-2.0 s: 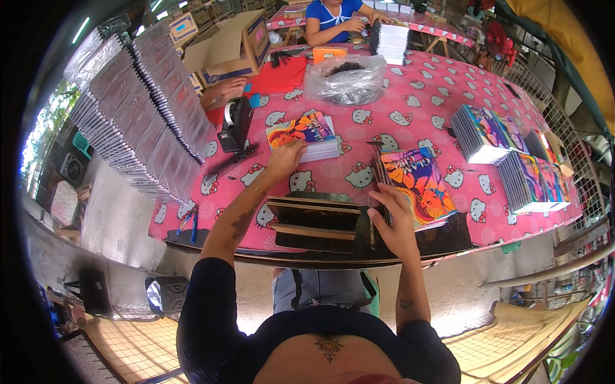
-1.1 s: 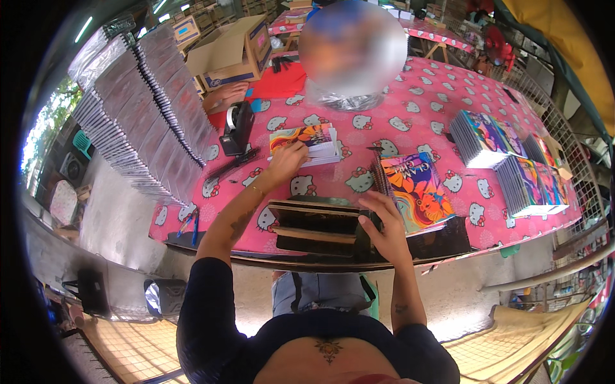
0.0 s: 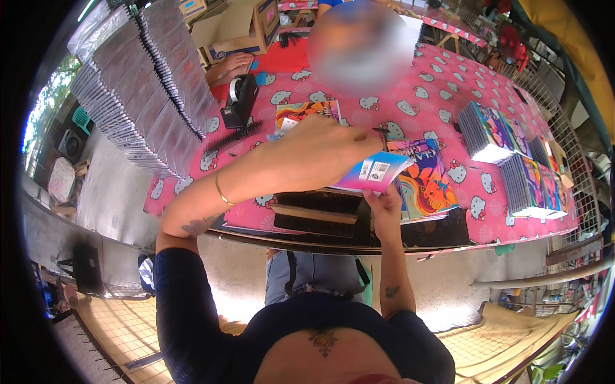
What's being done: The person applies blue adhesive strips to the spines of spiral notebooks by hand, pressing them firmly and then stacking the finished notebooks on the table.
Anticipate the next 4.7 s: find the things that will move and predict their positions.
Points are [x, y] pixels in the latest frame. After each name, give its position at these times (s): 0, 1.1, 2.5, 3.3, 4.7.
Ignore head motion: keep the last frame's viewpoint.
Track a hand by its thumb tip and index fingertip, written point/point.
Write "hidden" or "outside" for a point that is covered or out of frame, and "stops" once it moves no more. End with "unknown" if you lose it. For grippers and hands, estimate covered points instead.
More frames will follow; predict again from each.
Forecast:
Glam Girl notebook: [363, 171] [323, 186] [329, 182] stops
black spiral coil: hidden hidden [230, 164] [234, 149] [245, 180]
left hand: [345, 159]/[377, 144] [281, 195]/[272, 172] [253, 156]/[246, 150] [255, 141]/[252, 133] [274, 177]/[271, 170]
right hand: [365, 191]/[368, 176] [348, 196]/[359, 175] [295, 175]/[295, 167] [295, 177]/[295, 168] [294, 181]/[293, 175]

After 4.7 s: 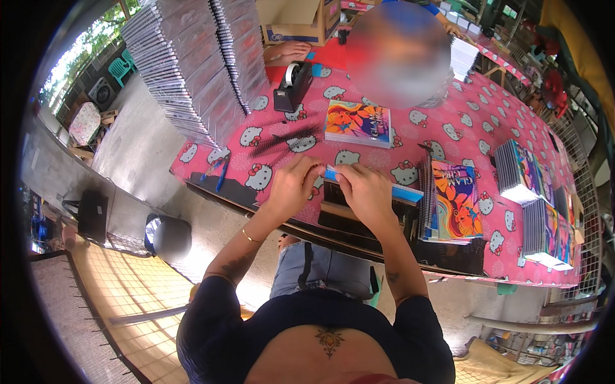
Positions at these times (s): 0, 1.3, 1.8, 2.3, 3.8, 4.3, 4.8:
Glam Girl notebook: [373, 186] [374, 186] [374, 186] [374, 188] [359, 187] [359, 185] [355, 183]
black spiral coil: [291, 165] [297, 160] [299, 165] [313, 168] [346, 176] [351, 176] [352, 176]
left hand: [321, 169]/[320, 162] [338, 172]/[331, 161] [347, 215]/[335, 177] [352, 212]/[350, 171] [361, 238]/[372, 196] [368, 238]/[381, 203] [382, 237]/[397, 197]
right hand: [340, 177]/[341, 172] [353, 175]/[349, 169] [352, 174]/[349, 167] [377, 191]/[371, 176] [380, 197]/[394, 184] [387, 204]/[386, 195] [385, 205]/[385, 192]

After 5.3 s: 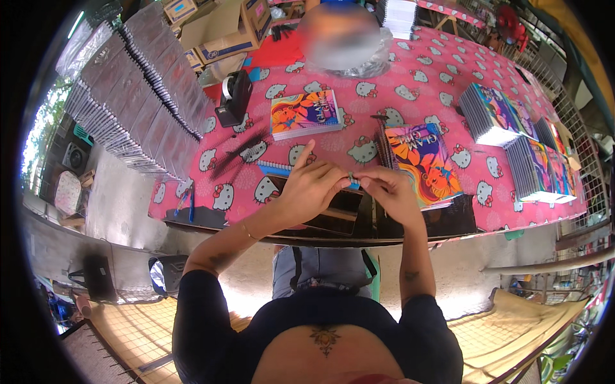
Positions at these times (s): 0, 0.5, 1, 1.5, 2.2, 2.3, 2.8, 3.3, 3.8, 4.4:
Glam Girl notebook: [309, 178] [316, 179] [426, 157] stops
Glam Girl notebook: [305, 111] [305, 111] [305, 111] [304, 109] [302, 104] [303, 104] [308, 98] [352, 158] [342, 165] [327, 175]
black spiral coil: [309, 171] [316, 174] [396, 161] stops
left hand: [344, 184]/[340, 174] [336, 190]/[345, 179] [298, 138]/[302, 126] [303, 129]/[304, 122] [303, 121]/[303, 114] [303, 121]/[303, 114] [284, 86]/[287, 75] [325, 146]/[337, 130] [327, 165]/[339, 146] [254, 144]/[249, 136]
right hand: [360, 185]/[357, 171] [354, 190]/[352, 176] [405, 203]/[423, 169] [344, 123]/[347, 112] [331, 110]/[336, 102] [332, 110]/[337, 103] [335, 104]/[340, 87] [365, 173]/[370, 158] [358, 182]/[362, 167] [352, 183]/[360, 165]

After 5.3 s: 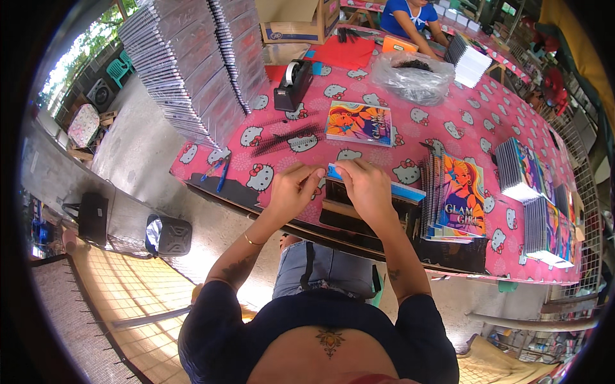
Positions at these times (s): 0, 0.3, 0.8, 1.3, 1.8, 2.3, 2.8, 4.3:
Glam Girl notebook: [377, 183] [377, 185] [379, 184] [381, 184] [382, 190] [378, 187] [382, 194] [357, 182]
black spiral coil: [293, 169] [297, 163] [307, 157] [307, 158] [317, 159] [325, 164] [363, 181] [360, 174]
left hand: [320, 173]/[320, 168] [329, 169]/[324, 159] [338, 171]/[333, 162] [347, 199]/[332, 161] [352, 219]/[349, 180] [356, 235]/[363, 200] [364, 196]/[366, 175] [383, 227]/[396, 187]
right hand: [340, 171]/[342, 166] [339, 174]/[342, 169] [353, 177]/[348, 169] [354, 174]/[350, 167] [376, 189]/[373, 178] [374, 187]/[373, 171] [402, 195]/[429, 166] [387, 206]/[385, 194]

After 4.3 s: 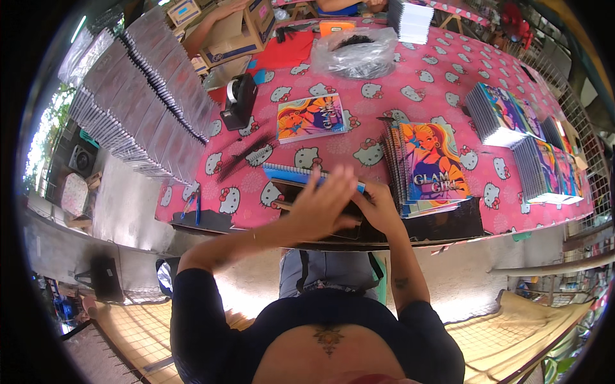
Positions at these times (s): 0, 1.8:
Glam Girl notebook: [314, 180] [454, 127]
black spiral coil: [312, 172] [459, 141]
left hand: [353, 218]/[352, 174] [309, 139]/[308, 124]
right hand: [352, 195]/[346, 183] [486, 143]/[496, 122]

